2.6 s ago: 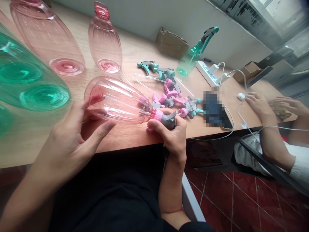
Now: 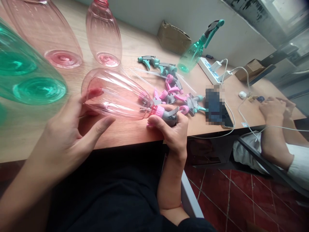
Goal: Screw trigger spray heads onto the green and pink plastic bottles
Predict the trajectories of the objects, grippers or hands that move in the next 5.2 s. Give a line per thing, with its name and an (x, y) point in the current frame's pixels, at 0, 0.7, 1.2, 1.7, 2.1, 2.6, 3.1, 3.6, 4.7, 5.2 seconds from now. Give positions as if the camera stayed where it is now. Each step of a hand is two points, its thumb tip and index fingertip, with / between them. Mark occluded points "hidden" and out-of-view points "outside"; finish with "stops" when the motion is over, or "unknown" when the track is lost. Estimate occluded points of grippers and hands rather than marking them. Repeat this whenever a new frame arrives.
pink plastic bottle: (114, 94) (114, 95) (116, 95) (117, 93) (114, 97) (113, 99) (102, 113) (110, 117) hidden (152, 152)
pink and grey trigger spray head: (168, 116) (168, 117) (169, 119) (175, 116) (172, 113) (170, 112) (162, 120) (173, 120) hidden hidden
right hand: (147, 118)/(153, 113) (148, 117)/(155, 112) (151, 116)/(153, 112) (149, 119)/(155, 113) (146, 119)/(151, 112) (142, 121)/(146, 115) (135, 131)/(139, 116) (142, 133)/(146, 117) (201, 163)/(136, 126) (159, 204)/(151, 98)

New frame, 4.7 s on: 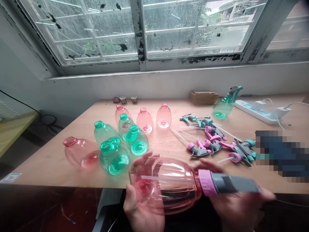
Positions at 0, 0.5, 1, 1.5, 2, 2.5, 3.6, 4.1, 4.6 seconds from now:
pink plastic bottle: (164, 186) (217, 188) (228, 111) (200, 110) (199, 108) (198, 105) stops
pink and grey trigger spray head: (227, 184) (277, 175) (263, 76) (197, 94) (206, 92) (207, 89) stops
green plastic bottle: (137, 141) (137, 141) (137, 141) (137, 141) (137, 141) (137, 141) (158, 154) (161, 155) (162, 153)
teal and grey trigger spray head: (205, 122) (205, 122) (205, 122) (205, 122) (205, 122) (205, 122) (199, 105) hidden hidden
left hand: (128, 180)/(142, 160) (184, 181)/(196, 159) (214, 216)/(221, 230) (206, 199)/(211, 206) (216, 214)/(220, 212) (163, 148)/(160, 132) (160, 155)/(145, 140) (157, 159)/(148, 140) (162, 156)/(146, 141)
right hand: (262, 205)/(201, 169) (233, 220)/(207, 151) (223, 103)/(233, 93) (193, 100)/(200, 97) (192, 100)/(202, 100) (194, 135)/(191, 118) (188, 111)/(186, 107) unknown

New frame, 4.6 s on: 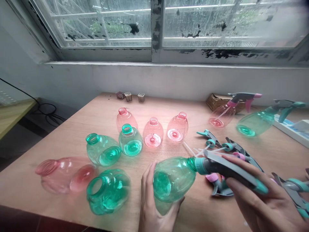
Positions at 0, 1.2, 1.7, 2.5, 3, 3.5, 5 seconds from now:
green plastic bottle: (173, 179) (183, 185) (186, 186) (183, 191) (185, 190) (186, 190) (189, 190)
teal and grey trigger spray head: hidden (222, 214) (227, 215) (226, 220) (227, 218) (227, 216) (230, 216)
left hand: (176, 192)/(155, 165) (180, 205)/(166, 165) (178, 220)/(166, 169) (186, 221)/(162, 168) (186, 224)/(164, 171) (187, 221)/(169, 175) (183, 217)/(171, 182)

